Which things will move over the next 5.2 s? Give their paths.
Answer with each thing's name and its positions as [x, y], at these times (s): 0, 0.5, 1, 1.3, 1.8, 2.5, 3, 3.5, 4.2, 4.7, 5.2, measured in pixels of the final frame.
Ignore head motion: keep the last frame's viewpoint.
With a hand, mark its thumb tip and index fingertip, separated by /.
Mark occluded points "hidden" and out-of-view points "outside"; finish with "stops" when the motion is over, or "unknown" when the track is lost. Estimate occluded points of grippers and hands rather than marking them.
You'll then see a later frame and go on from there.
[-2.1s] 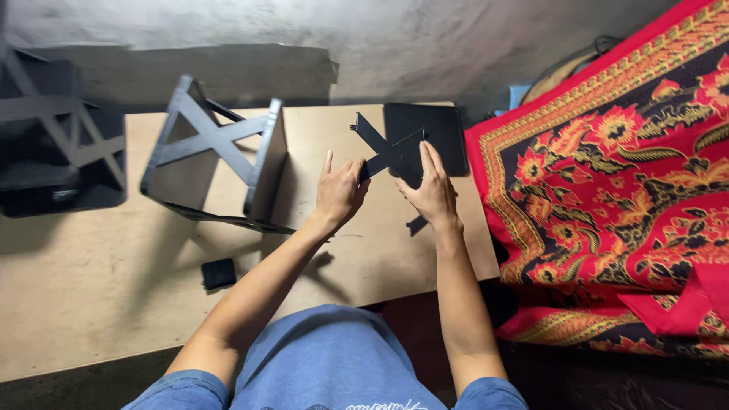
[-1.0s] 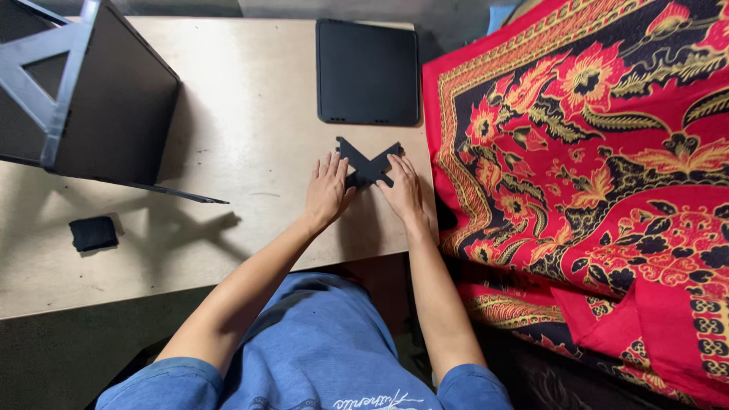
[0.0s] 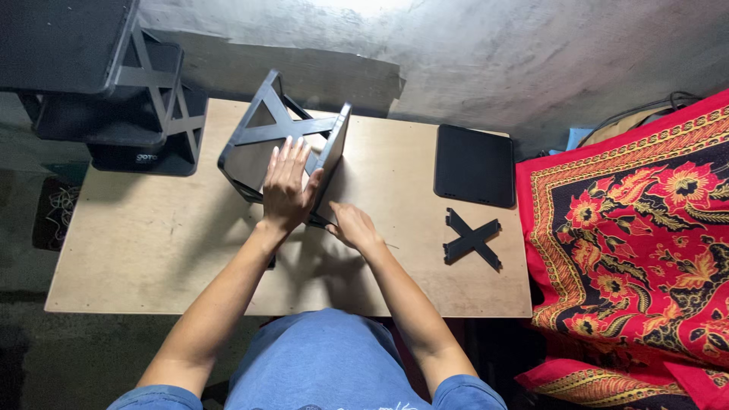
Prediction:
black X-shaped brace: [323, 223] [353, 226] [381, 184] [384, 177] [378, 180] [376, 183] [377, 182] [377, 186] [388, 188] [407, 190] [457, 205]
black square shelf tray: [330, 159] [336, 159] [347, 156] [345, 160] [339, 169] [337, 165] [338, 167] [338, 169] [338, 169] [347, 172] [347, 172]
black rack with cross braces: [277, 148] [289, 146] [295, 146] [298, 153] [294, 157] [291, 156] [289, 157] [288, 157] [288, 158] [298, 157] [298, 157]
left hand: [319, 170]/[307, 145] [298, 219]/[302, 196] [330, 171]/[333, 137] [339, 154]/[339, 126] [338, 155]/[340, 125] [347, 164]/[343, 130] [347, 166]/[345, 131] [346, 167]/[343, 133] [347, 170]/[344, 132] [389, 204]/[384, 177] [444, 225]/[446, 209]
right hand: [329, 227]/[333, 203] [334, 222]/[334, 217] [361, 182]/[362, 155] [361, 167]/[365, 143] [357, 179]/[367, 145] [369, 191]/[368, 163] [371, 189]/[367, 157] [369, 192]/[372, 169] [382, 193]/[383, 166] [401, 198]/[410, 161] [473, 228]/[502, 206]

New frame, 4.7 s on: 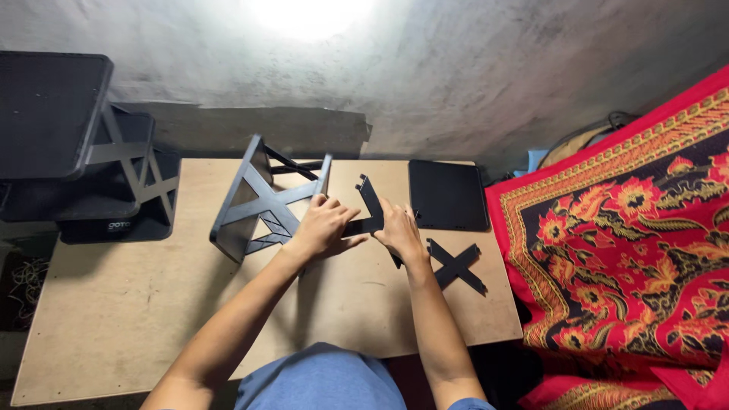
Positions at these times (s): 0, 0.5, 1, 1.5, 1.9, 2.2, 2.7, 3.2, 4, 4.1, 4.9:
black X-shaped brace: [380, 222] [431, 230] [442, 263] [448, 266] [454, 271] stops
black rack with cross braces: [267, 205] [267, 205] [267, 205] [267, 205] [267, 205] [265, 215] [278, 210] [280, 205] [276, 205] [278, 208] [281, 211]
left hand: [362, 240]/[354, 214] [419, 253]/[418, 237] [445, 283]/[438, 262] [442, 263]/[430, 235] [388, 230]/[375, 199] [316, 216]/[305, 185] [291, 228]/[291, 194] [297, 216]/[298, 177] [290, 209]/[290, 170] [292, 216]/[289, 172] [289, 210]/[295, 179]
right hand: [374, 232]/[379, 195] [447, 252]/[471, 228] [469, 277]/[470, 266] [458, 261]/[462, 243] [402, 239]/[406, 214] [330, 232]/[342, 202] [310, 243]/[327, 199] [317, 227]/[327, 197] [318, 226]/[321, 188] [325, 209]/[333, 183] [322, 189]/[318, 181]

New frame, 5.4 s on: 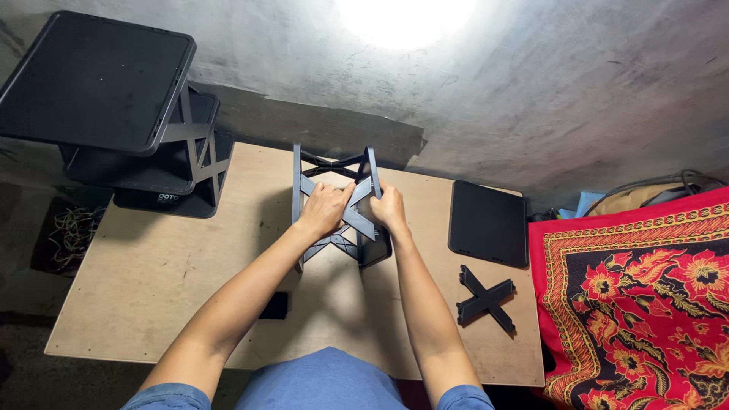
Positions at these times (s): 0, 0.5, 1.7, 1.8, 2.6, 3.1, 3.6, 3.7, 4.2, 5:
black square shelf tray: [375, 211] [375, 213] [373, 217] [373, 216] [387, 199] [386, 203] stops
black rack with cross braces: [330, 207] [326, 209] [334, 214] [334, 216] [349, 189] [347, 195] stops
left hand: [339, 212]/[351, 183] [329, 217]/[344, 190] [316, 178]/[293, 158] [317, 180]/[296, 160] [318, 222]/[308, 204] [324, 224]/[293, 194] [354, 200]/[365, 157] [354, 197]/[368, 157] [357, 172]/[365, 159] [357, 174]/[365, 157]
right hand: [375, 197]/[371, 181] [378, 198]/[374, 183] [370, 174]/[369, 181] [373, 176]/[373, 182] [379, 230]/[386, 219] [370, 230]/[400, 209] [370, 207]/[395, 175] [371, 209]/[397, 177] [390, 213]/[394, 196] [381, 177]/[385, 159]

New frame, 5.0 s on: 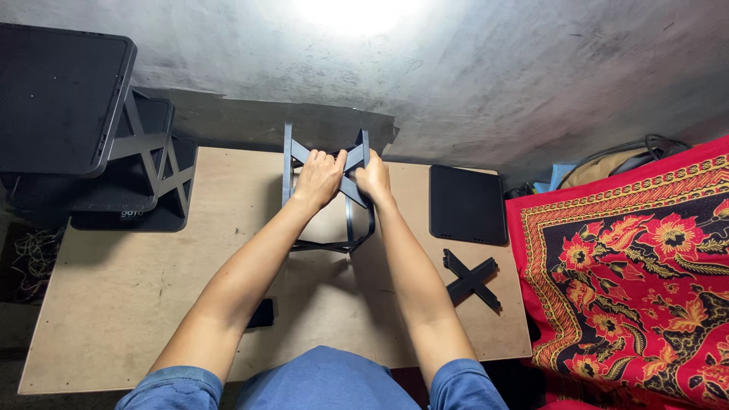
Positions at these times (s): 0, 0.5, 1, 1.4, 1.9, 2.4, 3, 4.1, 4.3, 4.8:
black square shelf tray: [363, 194] [366, 193] [367, 200] [368, 205] [371, 203] [377, 210] [371, 212] stops
black rack with cross braces: [322, 186] [324, 186] [323, 189] [325, 193] [326, 195] [334, 203] [332, 194] [328, 206] stops
left hand: [335, 168]/[341, 149] [335, 167]/[342, 147] [336, 174]/[345, 155] [336, 180]/[350, 157] [348, 176]/[328, 124] [324, 165]/[300, 137] [309, 234]/[289, 213] [340, 207]/[334, 167] [345, 206]/[359, 168] [345, 181]/[357, 157]
right hand: [359, 168]/[362, 150] [365, 168]/[363, 154] [362, 178]/[368, 151] [365, 183]/[368, 154] [366, 152]/[381, 146] [377, 165]/[380, 168] [366, 231]/[377, 221] [352, 211]/[383, 180] [361, 218]/[384, 183] [369, 218]/[373, 192]

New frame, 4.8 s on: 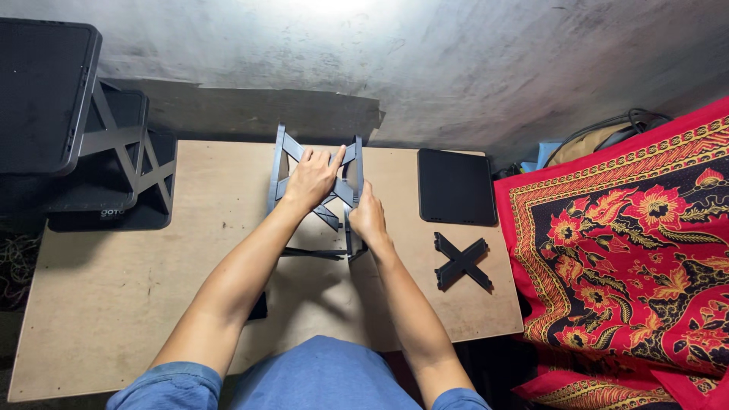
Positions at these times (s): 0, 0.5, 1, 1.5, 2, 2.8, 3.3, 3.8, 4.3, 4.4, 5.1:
black square shelf tray: [357, 199] [354, 203] [360, 204] [365, 207] [370, 211] [377, 209] [422, 198] [435, 187] [463, 199] [462, 200] [441, 181]
left hand: [331, 170]/[341, 145] [325, 173]/[337, 144] [328, 172]/[337, 154] [331, 172]/[340, 154] [330, 173]/[340, 156] [321, 177]/[335, 149] [402, 269]/[407, 222] [406, 232]/[402, 234] [440, 228]/[429, 202] [438, 224]/[426, 202] [426, 204]/[403, 191]
right hand: [358, 205]/[360, 180] [354, 194]/[361, 170] [354, 161]/[355, 150] [360, 165]/[359, 153] [366, 166]/[360, 147] [377, 170]/[379, 144] [443, 168]/[463, 151] [457, 211]/[462, 210] [481, 230]/[487, 224] [484, 225]/[493, 220] [465, 193]/[476, 185]

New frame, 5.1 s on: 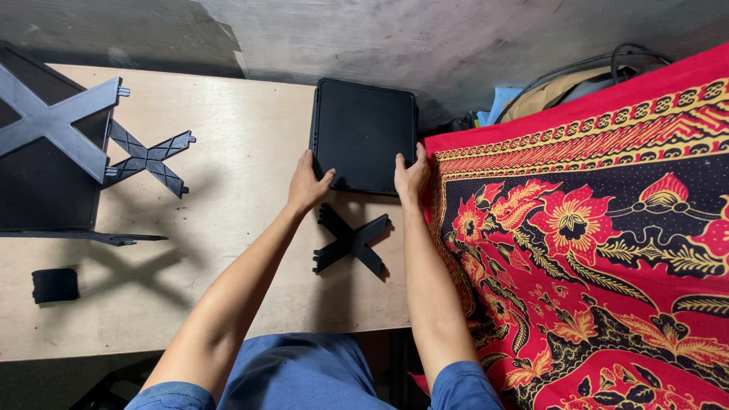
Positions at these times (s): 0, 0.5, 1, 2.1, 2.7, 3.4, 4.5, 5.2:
black square shelf tray: [363, 137] [375, 146] stops
black rack with cross braces: [68, 154] [68, 154] [68, 154] [88, 183] [99, 180] [92, 182] [100, 186] [98, 188]
left hand: [333, 170]/[307, 149] [317, 189]/[298, 146] [157, 178]/[104, 122] [69, 183]/[57, 135] [118, 126]/[101, 71] [98, 130]/[92, 77] [106, 133]/[97, 80] [104, 136]/[100, 84]
right hand: [401, 154]/[420, 142] [365, 182]/[383, 159] [213, 201]/[222, 144] [151, 160]/[149, 131] [127, 175]/[126, 133] [141, 175]/[120, 126] [148, 176]/[116, 120] [151, 176]/[123, 130]

